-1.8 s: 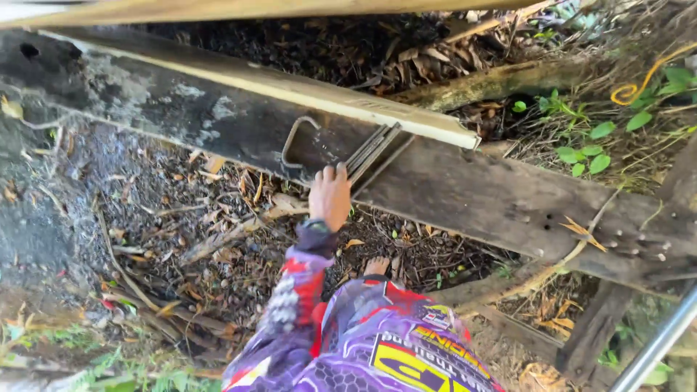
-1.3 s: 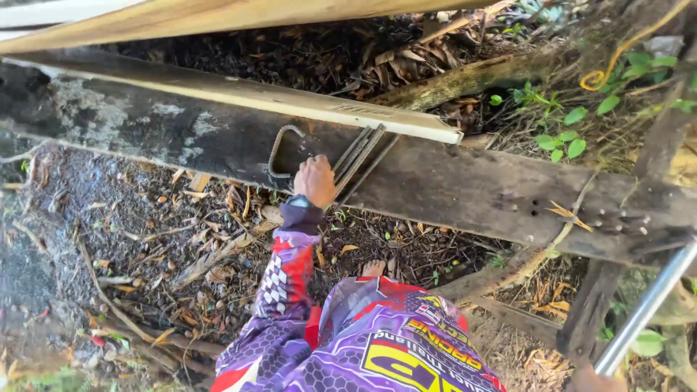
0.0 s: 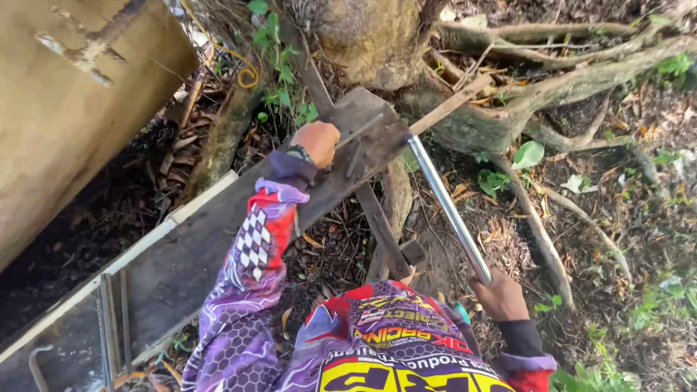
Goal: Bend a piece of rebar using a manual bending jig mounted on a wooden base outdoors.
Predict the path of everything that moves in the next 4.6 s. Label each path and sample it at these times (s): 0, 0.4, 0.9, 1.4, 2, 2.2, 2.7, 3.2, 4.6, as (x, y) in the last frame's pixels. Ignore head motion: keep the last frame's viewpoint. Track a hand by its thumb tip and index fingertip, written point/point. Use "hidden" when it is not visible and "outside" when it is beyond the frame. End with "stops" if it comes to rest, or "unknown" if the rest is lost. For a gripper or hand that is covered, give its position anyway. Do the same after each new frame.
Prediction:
shiny steel pipe: (449, 209) (466, 189) (454, 174) (419, 189) (490, 172) (506, 129) (467, 98) (460, 98) (465, 162)
short rebar piece: (354, 133) (358, 152) (359, 153) (341, 168) (354, 150) (355, 149) (351, 154) (348, 154) (333, 150)
left hand: (328, 153)/(331, 149) (334, 160)/(335, 158) (341, 165)/(333, 163) (321, 167)/(317, 169) (341, 158)/(340, 155) (343, 160)/(339, 156) (343, 163)/(339, 159) (344, 162)/(340, 157) (326, 154)/(324, 148)
right hand: (471, 281)/(479, 279) (492, 260)/(496, 256) (487, 246)/(493, 244) (464, 252)/(472, 252) (535, 201)/(551, 198) (545, 138)/(558, 131) (499, 85)/(506, 78) (530, 73)/(539, 63) (545, 189)/(566, 192)

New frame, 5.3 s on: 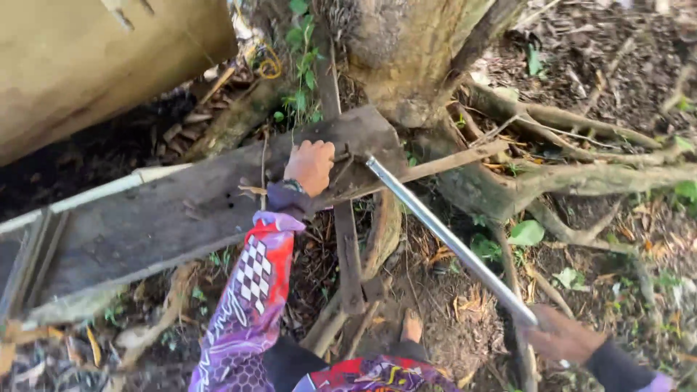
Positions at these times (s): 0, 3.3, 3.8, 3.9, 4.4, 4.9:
shiny steel pipe: (463, 253) (397, 268) (437, 299) (457, 273) (494, 248) (535, 218)
short rebar piece: (339, 159) (358, 154) (346, 154) (346, 154) (370, 141) (388, 116)
left hand: (330, 163)/(329, 157) (231, 145)/(231, 148) (241, 129)/(239, 132) (264, 114)/(264, 118) (357, 150)/(355, 141) (364, 105)/(345, 83)
right hand: (524, 323)/(528, 300) (351, 373)/(343, 371) outside outside (476, 333)/(470, 333) (508, 302)/(508, 312)

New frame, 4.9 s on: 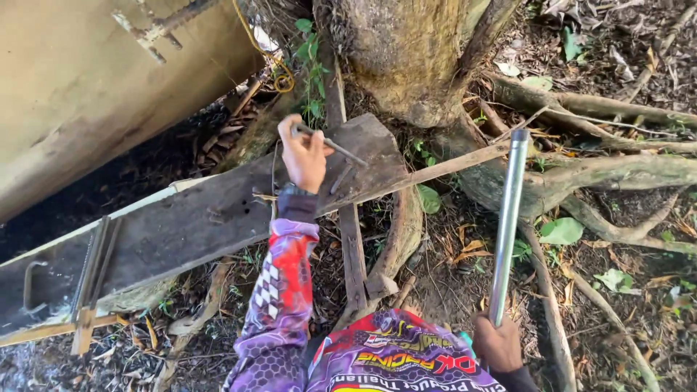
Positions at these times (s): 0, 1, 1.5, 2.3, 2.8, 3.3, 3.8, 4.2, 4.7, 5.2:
shiny steel pipe: (507, 231) (462, 234) (447, 226) (482, 173) (478, 128) (482, 125) (478, 121) (474, 130) (479, 139) (476, 148)
short rebar piece: (330, 144) (322, 163) (323, 168) (328, 160) (327, 160) (327, 161) (329, 164) (324, 162) stops
left hand: (319, 132)/(299, 115) (299, 180)/(292, 161) (306, 199)/(298, 203) (303, 185)/(294, 179) (301, 188)/(293, 185) (299, 193)/(299, 179) stops
right hand: (478, 316)/(478, 326) (458, 320)/(457, 326) (452, 310)/(455, 318) (533, 187)/(541, 184) (512, 122)/(516, 119) (525, 113)/(533, 112) (525, 109)/(541, 105) (504, 127)/(514, 122) (517, 129)/(524, 126) (539, 143)/(549, 136)

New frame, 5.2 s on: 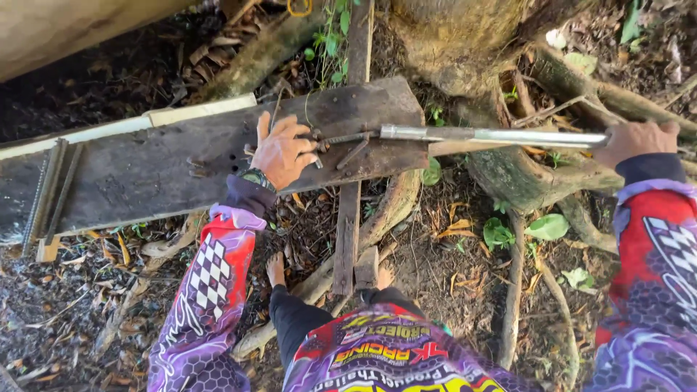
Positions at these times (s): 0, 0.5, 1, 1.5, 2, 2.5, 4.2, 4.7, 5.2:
shiny steel pipe: (517, 137) (517, 131) (520, 120) (520, 117) (537, 118) (540, 152) hidden hidden (334, 252)
short rebar piece: (346, 138) (344, 131) (350, 127) (352, 122) (363, 124) (339, 100) hidden hidden (361, 124)
left hand: (313, 156)/(312, 148) (309, 151)/(311, 139) (316, 146)/(316, 135) (319, 148)/(319, 138) (327, 147)/(326, 136) (310, 121)/(310, 109) (163, 70)/(159, 80) (170, 83)/(163, 86) (203, 101)/(191, 101)
right hand: (593, 152)/(607, 147) (612, 149)/(621, 142) (626, 131)/(628, 130) (630, 126)/(631, 125) (621, 150)/(629, 147) (605, 237)/(624, 241) unknown

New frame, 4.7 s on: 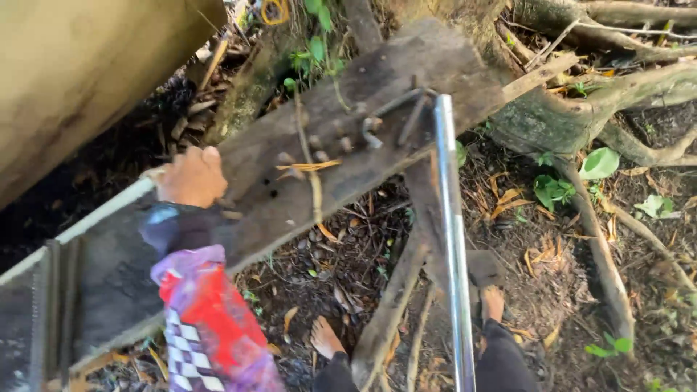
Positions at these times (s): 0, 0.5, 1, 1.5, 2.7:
shiny steel pipe: hidden (444, 266) (481, 267) (497, 263) (502, 236)
short rebar piece: hidden (427, 116) (422, 108) (404, 114) (419, 107)
left hand: (210, 150)/(200, 159) (247, 158)/(232, 164) (259, 152)/(246, 153) (384, 107)/(378, 113) (413, 117)/(406, 109)

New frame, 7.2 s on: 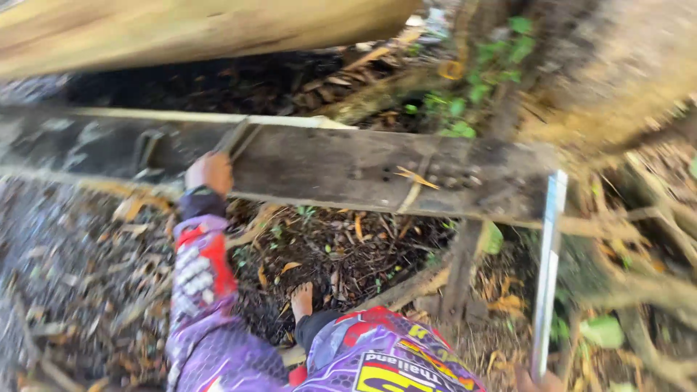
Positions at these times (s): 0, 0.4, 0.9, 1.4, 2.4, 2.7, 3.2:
shiny steel pipe: hidden (535, 278) (525, 274) (528, 276) (590, 271) (611, 225) (601, 206)
short rebar piece: (237, 147) (352, 123) (502, 180) (495, 186) (496, 189) (495, 190) (491, 193)
left hand: (229, 168)/(224, 170) (330, 149)/(327, 143) (475, 176)/(478, 172) (475, 176)/(476, 176) (475, 194)/(474, 188) stops

